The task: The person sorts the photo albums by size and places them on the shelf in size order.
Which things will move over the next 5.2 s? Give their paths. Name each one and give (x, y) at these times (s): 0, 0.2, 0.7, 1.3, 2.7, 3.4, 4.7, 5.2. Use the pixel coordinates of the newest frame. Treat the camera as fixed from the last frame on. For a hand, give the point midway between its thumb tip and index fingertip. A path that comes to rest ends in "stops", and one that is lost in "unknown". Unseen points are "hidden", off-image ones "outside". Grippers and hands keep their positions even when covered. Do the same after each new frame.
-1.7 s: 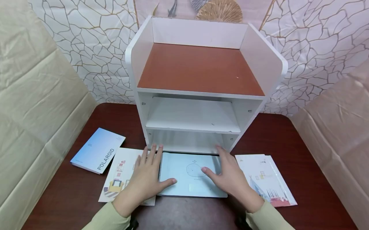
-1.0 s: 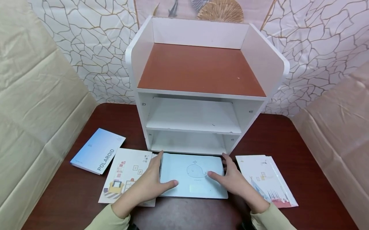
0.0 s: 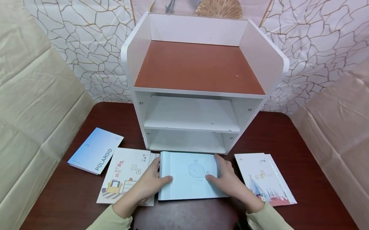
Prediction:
light blue whale album: (190, 175) (191, 178) (188, 173) (187, 165) (198, 122) (198, 114) (203, 76) (201, 70)
left hand: (172, 164) (173, 163) (172, 159) (166, 155) (165, 133) (155, 120) (175, 87) (173, 80)
right hand: (215, 163) (214, 162) (220, 157) (213, 164) (231, 128) (234, 133) (249, 89) (249, 85)

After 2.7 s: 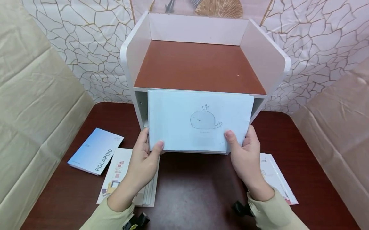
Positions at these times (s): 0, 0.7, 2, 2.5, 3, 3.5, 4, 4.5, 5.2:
light blue whale album: (198, 122) (199, 114) (204, 76) (202, 70) stops
left hand: (165, 133) (155, 121) (175, 87) (173, 80) (168, 86) (153, 130) (138, 150) (133, 161) (134, 163)
right hand: (232, 128) (235, 133) (250, 89) (250, 85) (251, 87) (222, 128) (182, 162) (172, 172) (165, 173)

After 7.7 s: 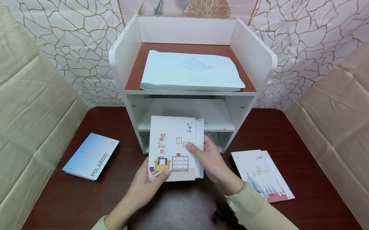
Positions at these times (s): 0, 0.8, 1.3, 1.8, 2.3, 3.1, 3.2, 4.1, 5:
white album with yellow armchair picture: (175, 148) (169, 139) (167, 131) (165, 123) (163, 116) stops
left hand: (171, 162) (163, 152) (159, 143) (157, 135) (154, 128) (154, 128) (154, 128) (184, 155) (228, 172)
right hand: (192, 138) (190, 148) (188, 148) (183, 141) (180, 135) (181, 132) (181, 133) (224, 157) (255, 157)

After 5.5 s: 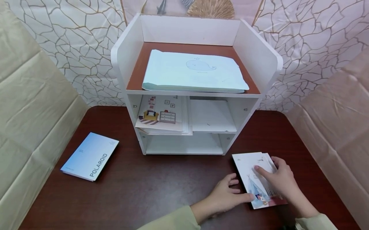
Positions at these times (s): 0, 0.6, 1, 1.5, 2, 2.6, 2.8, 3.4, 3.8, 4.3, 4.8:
white album with teepee picture: (259, 180) (259, 180) (256, 182) (250, 184) (236, 180) (217, 165) (214, 160) (210, 153) (204, 133) (208, 128) (210, 129)
left hand: (247, 182) (250, 185) (245, 186) (240, 188) (222, 180) (212, 172) (207, 169) (203, 163) (200, 146) (201, 144) (204, 147)
right hand: (268, 162) (271, 164) (268, 167) (263, 164) (247, 160) (232, 149) (229, 143) (228, 141) (223, 151) (224, 148) (226, 147)

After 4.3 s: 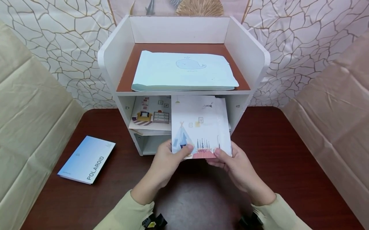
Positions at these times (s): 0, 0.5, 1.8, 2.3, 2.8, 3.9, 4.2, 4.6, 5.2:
white album with teepee picture: (200, 127) (202, 128) (202, 115) stops
left hand: (195, 143) (197, 145) (197, 130) (196, 128) (196, 134) (138, 153) (115, 144) (92, 139) (91, 147)
right hand: (218, 146) (220, 145) (215, 132) (215, 130) (215, 134) (176, 159) (152, 165) (126, 165) (124, 157)

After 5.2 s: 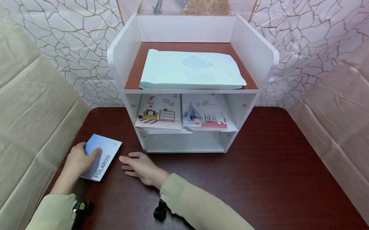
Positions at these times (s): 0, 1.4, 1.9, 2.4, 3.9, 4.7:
blue Polaroid album: (97, 157) (112, 173) (140, 179) (167, 177) (178, 161) (170, 152)
left hand: (97, 145) (110, 163) (136, 165) (160, 164) (169, 167) (160, 160)
right hand: (129, 155) (131, 162) (156, 161) (181, 162) (194, 155) (184, 164)

